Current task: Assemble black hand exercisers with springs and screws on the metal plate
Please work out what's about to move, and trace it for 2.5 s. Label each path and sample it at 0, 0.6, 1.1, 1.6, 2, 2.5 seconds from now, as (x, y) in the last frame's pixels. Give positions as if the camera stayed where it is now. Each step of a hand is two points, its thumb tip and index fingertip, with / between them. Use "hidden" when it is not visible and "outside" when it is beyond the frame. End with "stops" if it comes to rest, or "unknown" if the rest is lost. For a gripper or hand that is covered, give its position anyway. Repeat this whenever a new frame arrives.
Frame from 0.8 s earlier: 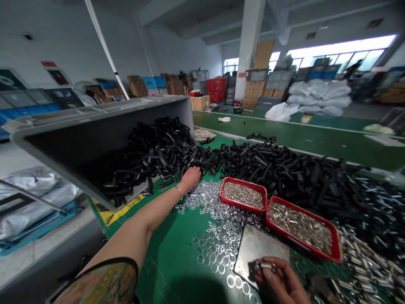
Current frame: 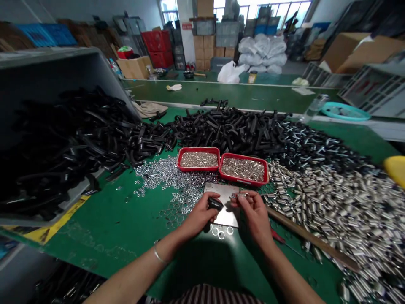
black exerciser handle with adjuster housing: (214, 204) (233, 221) (213, 208) (218, 205) (220, 208) (218, 205)
steel spring with adjusting screw: (240, 196) (236, 207) (209, 194) (212, 192) (213, 192) (212, 184)
left hand: (221, 212)/(220, 198) (241, 235)/(244, 215) (215, 197)/(215, 202) (218, 195)/(220, 196) (220, 193)/(222, 196) (220, 187)/(221, 192)
right hand: (239, 197)/(239, 194) (237, 202)/(235, 203) (234, 237)/(234, 240) (226, 201)/(223, 204) (224, 207)/(229, 204) (270, 186)/(266, 181)

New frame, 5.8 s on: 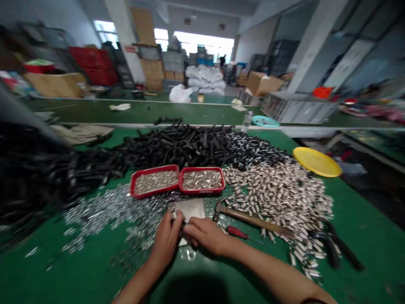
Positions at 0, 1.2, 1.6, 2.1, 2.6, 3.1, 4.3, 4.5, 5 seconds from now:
wooden-handled claw hammer: (253, 220) (253, 220) (241, 216) (245, 210) (226, 225) (222, 226) (229, 230) stops
black exerciser handle with adjuster housing: (182, 230) (178, 217) (178, 217) (178, 217) (182, 222) (184, 225) (185, 236) (186, 232) (186, 231)
steel spring with adjusting screw: (173, 215) (192, 213) (192, 213) (192, 213) (191, 212) (190, 214) (191, 210) (194, 206) (195, 205)
right hand: (189, 224)/(186, 245) (231, 214)/(230, 215) (239, 219)/(241, 213) (240, 213)/(241, 214) (220, 228)/(222, 233) (214, 227)/(217, 233) (186, 211)/(185, 212) (187, 209)/(187, 210) (191, 207)/(190, 206)

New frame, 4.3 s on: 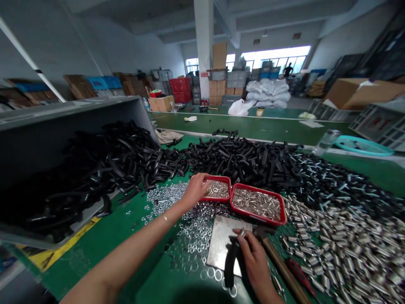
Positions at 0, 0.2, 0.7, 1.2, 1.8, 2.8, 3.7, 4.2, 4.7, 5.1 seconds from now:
black exerciser handle with adjuster housing: (230, 260) (231, 254) (232, 255) (233, 265) (239, 275) (236, 286) (229, 264) (229, 264) (228, 266) (228, 267)
curved black exerciser handle: hidden hidden (204, 152) (215, 253) (225, 248) (233, 250) (222, 245) (222, 245) (230, 241) (231, 241)
steel spring with adjusting screw: (242, 234) (245, 231) (246, 230) (242, 230) (244, 235) (245, 251) (241, 246) stops
left hand: (210, 183)/(211, 179) (209, 168)/(210, 165) (207, 160)/(207, 150) (229, 228)/(229, 234) (241, 236)/(241, 245) (246, 274)/(233, 252) (246, 199)/(246, 199) (242, 204)/(242, 204) (236, 247)/(234, 247) (236, 246)/(235, 247)
right hand: (241, 235)/(236, 234) (240, 232)/(237, 231) (245, 232)/(242, 229) (241, 236)/(240, 239) (244, 240)/(246, 246) (239, 254)/(235, 257) (257, 201)/(257, 201) (266, 207)/(262, 205) (251, 238)/(251, 241) (250, 238)/(251, 240)

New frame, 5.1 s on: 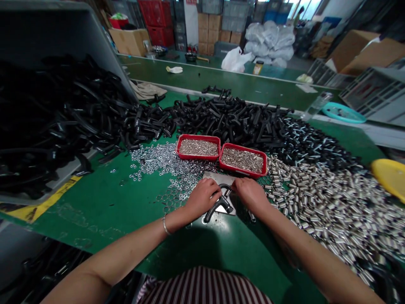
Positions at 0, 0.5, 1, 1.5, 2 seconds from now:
wooden-handled claw hammer: (273, 232) (270, 223) (269, 218) (287, 223) (273, 228)
black exerciser handle with adjuster housing: (214, 208) (219, 204) (221, 204) (213, 199) (212, 201)
curved black exerciser handle: (218, 189) (220, 188) (218, 189) (227, 202) (226, 200)
steel spring with adjusting screw: (227, 193) (227, 194) (226, 195) (220, 185) (219, 184)
left hand: (222, 192)/(221, 193) (224, 203)/(222, 198) (220, 206)/(225, 196) (212, 194)/(212, 177) (217, 197)/(217, 186)
right hand: (234, 186)/(235, 188) (248, 194)/(254, 192) (252, 200)/(252, 200) (275, 194)/(271, 190) (269, 196)/(275, 205)

